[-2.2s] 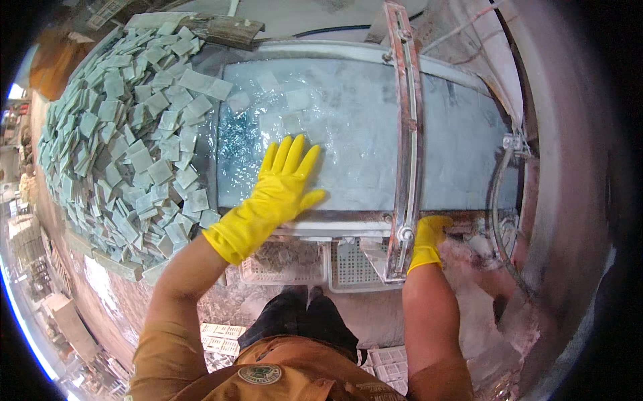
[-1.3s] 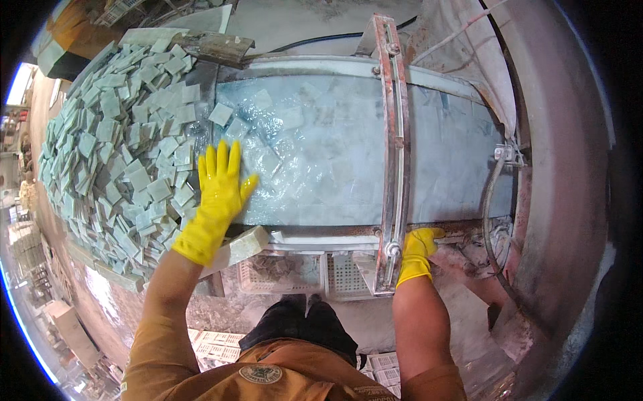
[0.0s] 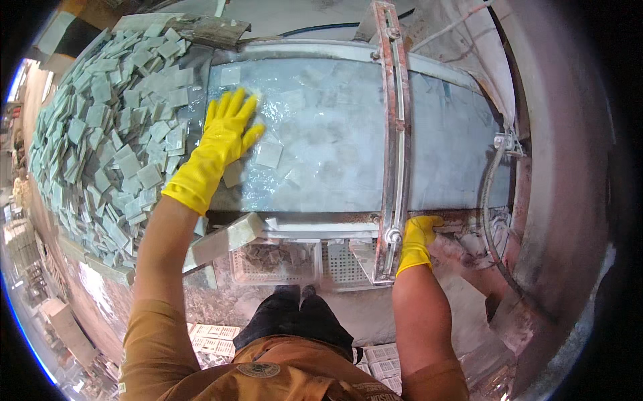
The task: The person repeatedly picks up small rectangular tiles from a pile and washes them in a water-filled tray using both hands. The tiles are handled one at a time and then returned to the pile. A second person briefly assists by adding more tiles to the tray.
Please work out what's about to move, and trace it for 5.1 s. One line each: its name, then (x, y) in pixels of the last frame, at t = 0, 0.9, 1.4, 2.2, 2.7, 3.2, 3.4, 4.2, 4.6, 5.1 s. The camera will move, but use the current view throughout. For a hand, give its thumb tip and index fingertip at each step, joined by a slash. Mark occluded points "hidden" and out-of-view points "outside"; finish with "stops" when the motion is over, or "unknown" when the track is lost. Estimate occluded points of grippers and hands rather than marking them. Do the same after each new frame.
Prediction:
small pale green tile: hidden hidden hidden hidden hidden hidden (220, 127) (249, 113) stops
small pale green tile: hidden hidden hidden hidden hidden hidden (223, 145) (250, 150) stops
left hand: (258, 131)/(249, 96) (271, 105)/(261, 80) (249, 91)/(232, 68) (305, 120)/(288, 86) (311, 147)/(306, 106) (195, 118)/(180, 97) (212, 147)/(200, 116) (209, 94)/(213, 77) (210, 88)/(213, 80) (196, 96)/(199, 89)

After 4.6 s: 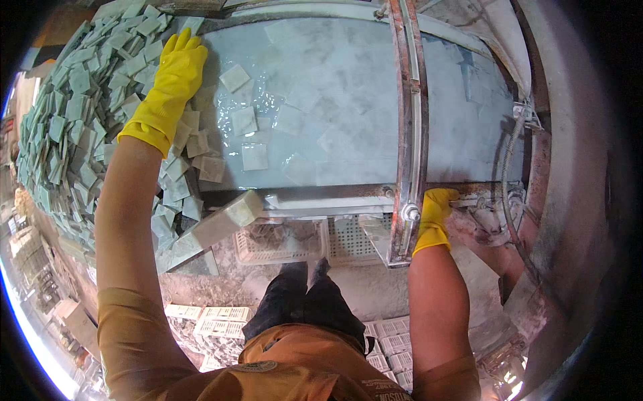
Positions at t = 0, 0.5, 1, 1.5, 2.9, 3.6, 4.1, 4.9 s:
left hand: (198, 59)/(201, 50) (183, 68)/(185, 60) (200, 77)/(196, 63) (195, 68)/(191, 61) (281, 137)/(276, 103) (300, 128)/(285, 88) (305, 156)/(282, 113) (288, 146)/(285, 120)
right hand: (457, 194)/(443, 203) (454, 191)/(439, 201) (455, 189)/(440, 200) (415, 203)/(430, 200) (410, 205)/(419, 197) (404, 218)/(414, 205) (400, 210)/(415, 200) (437, 185)/(426, 194)

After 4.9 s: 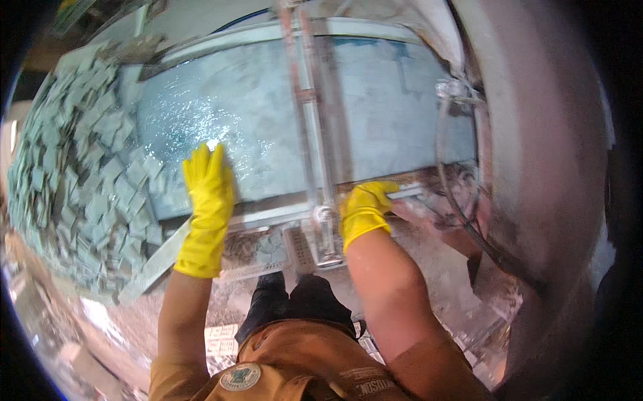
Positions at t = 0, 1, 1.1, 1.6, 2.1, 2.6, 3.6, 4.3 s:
left hand: (226, 169)/(218, 147) (197, 137)/(194, 121) (177, 124)/(172, 112) (284, 95)/(280, 61) (340, 85)/(336, 49) (266, 78)/(247, 47) (279, 128)/(247, 100) (265, 192)/(254, 167)
right hand: (386, 179)/(378, 190) (386, 186)/(374, 195) (385, 189)/(376, 198) (386, 189)/(376, 199) (385, 194)/(375, 201) (385, 194)/(376, 203) (399, 187)/(393, 190) (395, 194)/(383, 191)

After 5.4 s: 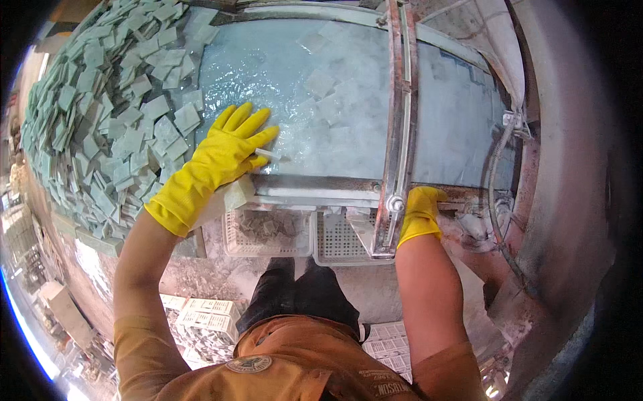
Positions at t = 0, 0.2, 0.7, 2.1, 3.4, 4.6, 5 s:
small pale green tile: (267, 153) (238, 122) (261, 99) hidden hidden hidden hidden
left hand: (258, 158)/(274, 127) (241, 129)/(250, 108) (253, 102)/(263, 75) (317, 102)/(309, 62) (173, 24)/(161, 4) (199, 59)/(182, 42) (216, 92)/(207, 63)
right hand: (400, 209)/(410, 204) (408, 200)/(418, 196) (429, 188)/(426, 195) (397, 205)/(408, 198) (401, 212)/(412, 209) (407, 211)/(417, 218) (394, 219)/(411, 211)

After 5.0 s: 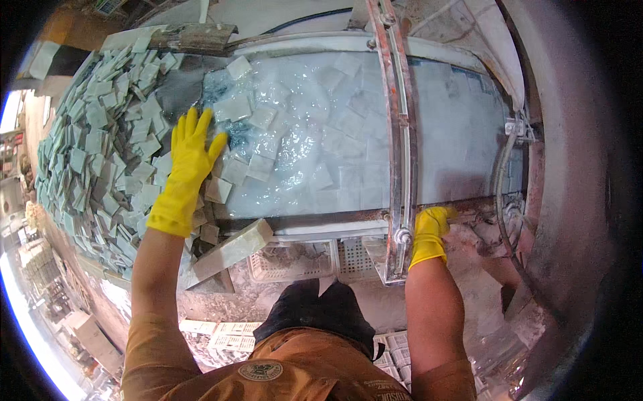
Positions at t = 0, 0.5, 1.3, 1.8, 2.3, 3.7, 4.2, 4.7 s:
left hand: (228, 134)/(216, 106) (248, 123)/(243, 94) (285, 96)/(270, 63) (244, 99)/(231, 76) (266, 97)/(253, 69) (326, 96)/(301, 63) (321, 130)/(304, 93) (257, 167)/(226, 140)
right hand: (413, 237)/(429, 227) (408, 226)/(426, 220) (457, 215)/(441, 216) (453, 212)/(440, 214) (451, 217)/(434, 215) (452, 216)/(441, 217) (409, 229)/(425, 222) (406, 231)/(418, 224)

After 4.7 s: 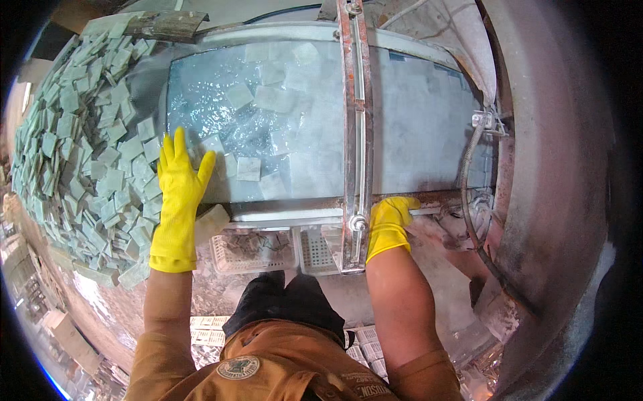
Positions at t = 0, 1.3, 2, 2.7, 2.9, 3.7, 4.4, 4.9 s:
left hand: (214, 154)/(185, 126) (222, 141)/(203, 118) (266, 150)/(232, 123) (288, 164)/(264, 133) (273, 157)/(272, 136) (271, 147)/(251, 115) (293, 154)/(275, 120) (284, 154)/(266, 122)
right hand: (367, 222)/(379, 214) (378, 211)/(386, 205) (375, 213)/(383, 207) (368, 206)/(376, 204) (396, 190)/(387, 198) (408, 199)/(395, 202) (410, 215)/(427, 211) (461, 150)/(481, 151)

